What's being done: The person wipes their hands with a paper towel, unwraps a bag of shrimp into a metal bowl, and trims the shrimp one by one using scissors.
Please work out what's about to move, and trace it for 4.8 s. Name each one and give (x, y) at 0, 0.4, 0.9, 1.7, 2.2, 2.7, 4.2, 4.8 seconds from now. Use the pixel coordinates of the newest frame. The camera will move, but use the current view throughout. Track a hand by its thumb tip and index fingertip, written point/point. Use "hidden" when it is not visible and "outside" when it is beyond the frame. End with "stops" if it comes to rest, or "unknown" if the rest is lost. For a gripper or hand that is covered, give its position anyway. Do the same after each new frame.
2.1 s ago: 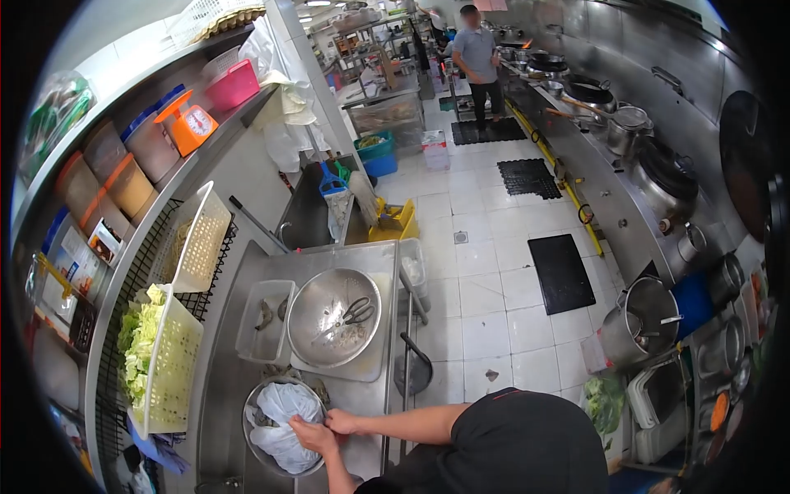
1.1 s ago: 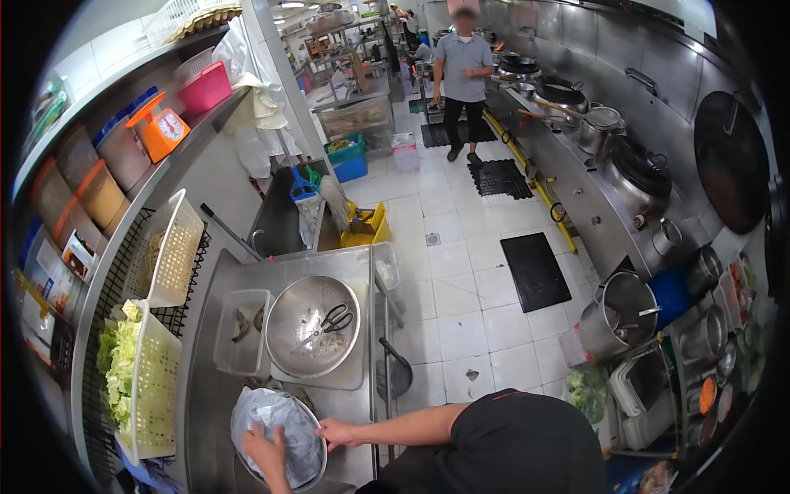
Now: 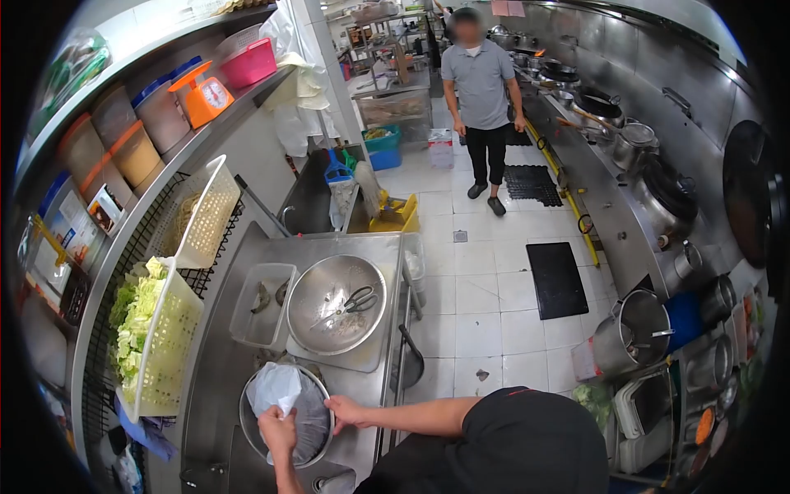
white plastic bag: (286, 405) (282, 414) (285, 412) (264, 412) (271, 417) (264, 410) (261, 440) (254, 412)
left hand: (294, 412)/(283, 424) (245, 413)/(235, 425) (307, 429)/(290, 421) (211, 406)/(210, 398) (300, 444)/(265, 438) (249, 428)/(254, 425) (265, 459)/(273, 451) (222, 393)/(233, 409)
right hand: (323, 401)/(321, 410) (325, 391)/(329, 399) (331, 423)/(337, 429) (326, 421)/(329, 427) (330, 426)/(341, 432) (324, 427)/(327, 430) (318, 400)/(320, 390) (315, 400)/(316, 389)

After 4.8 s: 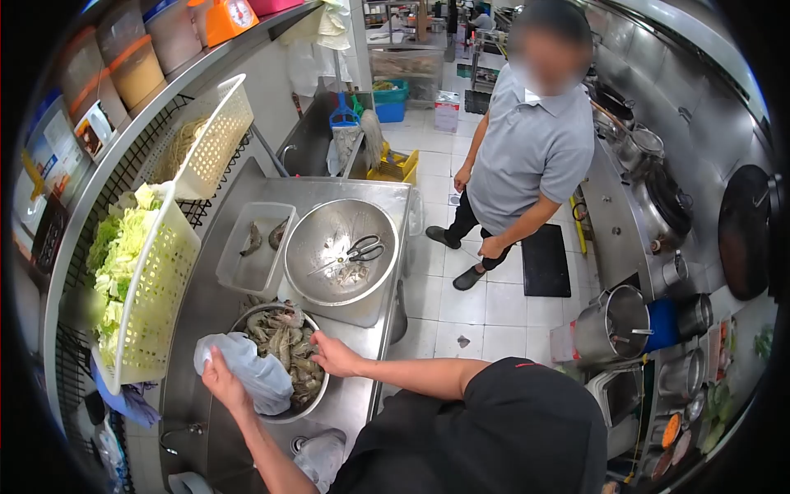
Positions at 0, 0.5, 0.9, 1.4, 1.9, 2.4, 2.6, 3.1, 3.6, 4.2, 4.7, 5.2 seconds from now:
white plastic bag: (249, 370) (240, 353) (253, 369) (247, 355) (240, 343) stops
black-handled scissors: (353, 253) (353, 253) (353, 253) (353, 253) (341, 257) (339, 266) (346, 256) (347, 201) (355, 223) (348, 237) (354, 240) (348, 235)
metal bowl of shrimp: (279, 362) (277, 358) (278, 359) (283, 357) (276, 346) stops
raw grey shrimp: hidden hidden hidden hidden hidden hidden hidden (281, 298) (305, 275) (318, 267) (315, 266) (319, 271)
left hand: (213, 349)/(225, 367) (256, 313)/(255, 328) (268, 353)/(253, 334) (263, 332)/(253, 320) (242, 318)/(236, 315) (290, 365)/(279, 353) (287, 365)/(274, 354) (272, 301)/(271, 299) (310, 263)/(307, 273) (323, 255)/(313, 264) (325, 258)/(318, 259) (328, 258)/(328, 257)
right hand: (312, 356)/(314, 343) (314, 364)/(314, 354) (319, 380)/(310, 363) (319, 378)/(317, 375) (363, 248)/(350, 245) (361, 251)/(339, 249) (362, 254)/(343, 252) (354, 205)/(333, 199) (365, 216)/(363, 226) (349, 223)/(356, 246) (358, 237)/(367, 247) (371, 233)/(352, 226)

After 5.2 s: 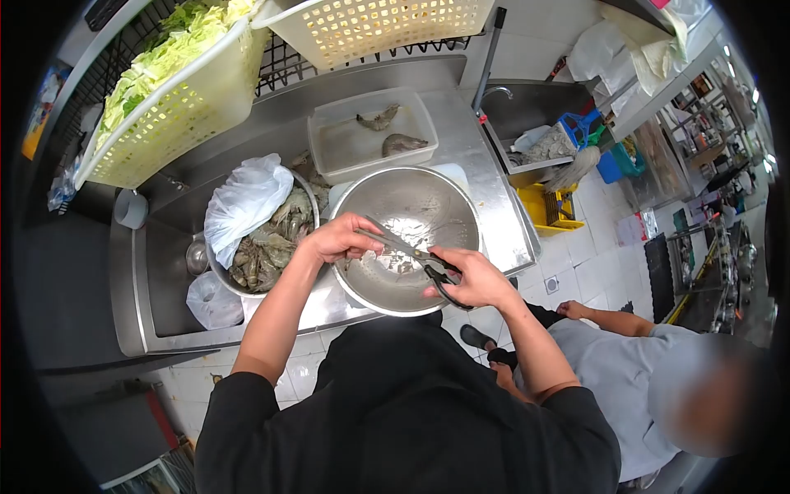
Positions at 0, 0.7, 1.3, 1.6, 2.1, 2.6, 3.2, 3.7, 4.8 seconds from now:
black-handled scissors: (420, 256) (436, 251) (421, 251) (412, 260) (400, 258) (410, 260) (407, 264) (420, 264) (393, 276)
raw grey shrimp: (359, 245) (289, 135) hidden hidden hidden hidden hidden hidden hidden
raw grey shrimp: hidden hidden (286, 195) (282, 175) (339, 218) (360, 231) (373, 236) (284, 142) hidden
left hand: (380, 247)/(384, 242) (297, 137)/(289, 129) (287, 212)/(296, 198) (290, 188)/(286, 182) (353, 220)/(346, 211) (372, 232)/(372, 223) (378, 227)/(376, 224) (288, 145)/(280, 138) (326, 230)/(331, 215)
right hand: (431, 291)/(434, 255) (436, 279)/(449, 259) (421, 278)/(437, 255) (408, 287)/(413, 262) (405, 264)/(391, 276) (413, 265)/(405, 282) (395, 287)/(406, 276) (411, 279)/(421, 277) (407, 286)/(386, 290)

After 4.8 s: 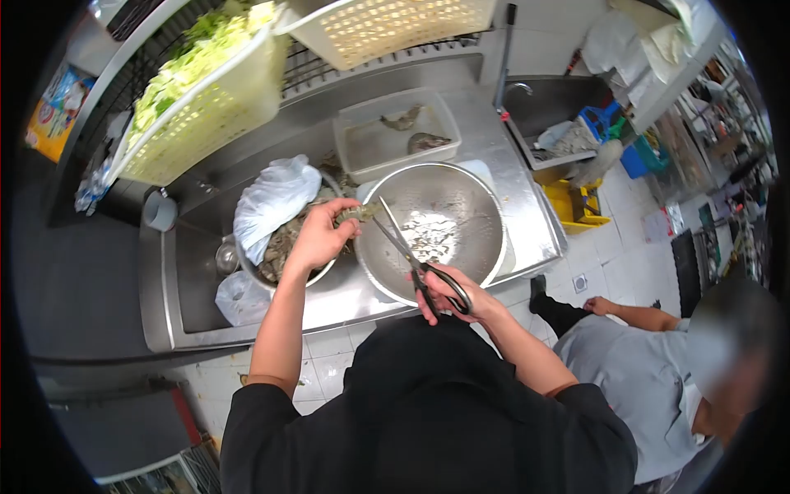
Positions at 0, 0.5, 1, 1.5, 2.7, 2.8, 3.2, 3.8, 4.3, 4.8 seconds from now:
black-handled scissors: (417, 264) (448, 254) (449, 260) (449, 265) (458, 261) (454, 257) (444, 260) (433, 254) (445, 262) (448, 259)
raw grey shrimp: (354, 214) (399, 226) (395, 233) (379, 264) (394, 145) stops
raw grey shrimp: hidden hidden hidden hidden hidden hidden (320, 241) (374, 226) (394, 234) (401, 234)
left hand: (353, 223)/(357, 209) (421, 232)/(413, 218) (412, 238)/(410, 222) (408, 250)/(412, 245) (305, 222)/(305, 219) (319, 242)/(317, 235) (316, 242)/(313, 235) (397, 228)/(379, 221) (404, 224)/(403, 217) (400, 214)/(401, 211)
right hand: (431, 274)/(411, 280) (453, 259)/(437, 268) (447, 272)/(445, 279) (453, 304)/(456, 267) (451, 290)/(460, 271) (446, 287)/(457, 265) (438, 285)/(447, 268) (433, 266)/(427, 274) (435, 280)/(441, 277) (434, 276)/(442, 271)

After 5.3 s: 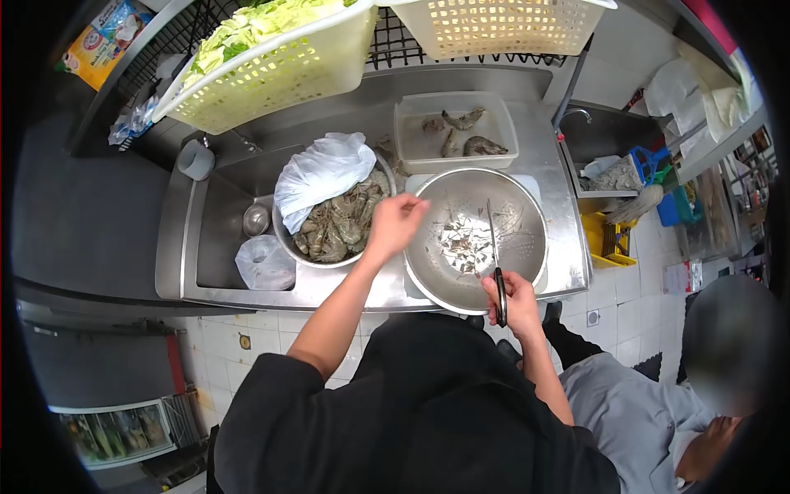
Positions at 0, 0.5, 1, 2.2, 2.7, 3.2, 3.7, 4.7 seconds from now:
black-handled scissors: (496, 267) (482, 260) (481, 273) (486, 270) (500, 264) (501, 269) (501, 268) (530, 291)
raw grey shrimp: hidden (365, 190) (382, 182) (457, 231) (454, 228) (455, 202) (417, 147) (409, 126)
left hand: (423, 199)/(419, 196) (375, 208)/(375, 198) (374, 181)/(367, 157) (467, 224)/(464, 215) (463, 218)/(459, 213) (458, 184)/(460, 184) (368, 190)/(368, 189) (413, 122)/(413, 115)
right hand: (484, 281)/(488, 280) (471, 275)/(481, 270) (477, 295)/(471, 283) (474, 289)/(482, 287) (480, 285)/(491, 277) (485, 279)/(493, 280) (488, 281)/(494, 280) (513, 304)/(525, 299)

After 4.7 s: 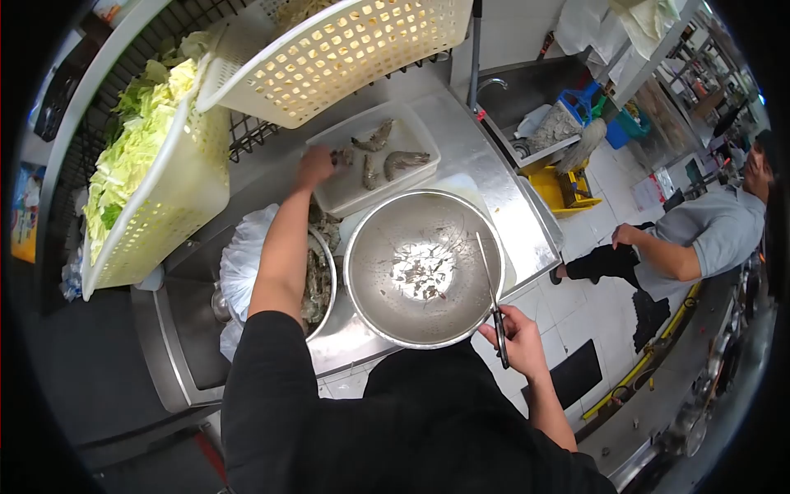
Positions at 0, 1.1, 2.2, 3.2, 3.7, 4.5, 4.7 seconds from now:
black-handled scissors: (495, 308) (450, 313) (451, 319) (484, 305) (533, 316) (753, 342) hidden
raw grey shrimp: (321, 170) (393, 243) (395, 282) hidden hidden hidden hidden
raw grey shrimp: hidden hidden hidden hidden (291, 295) (356, 235) (393, 239)
left hand: (324, 165)/(321, 157) (371, 229)/(377, 217) (374, 268)/(378, 258) (273, 289)/(280, 278) (303, 315)/(293, 290) (352, 233)/(345, 225) (389, 237)/(382, 228)
right hand: (481, 329)/(493, 314) (460, 329)/(439, 328) (456, 335)/(447, 341) (484, 319)/(484, 326) (532, 327)/(520, 326) (749, 338)/(757, 334) unknown

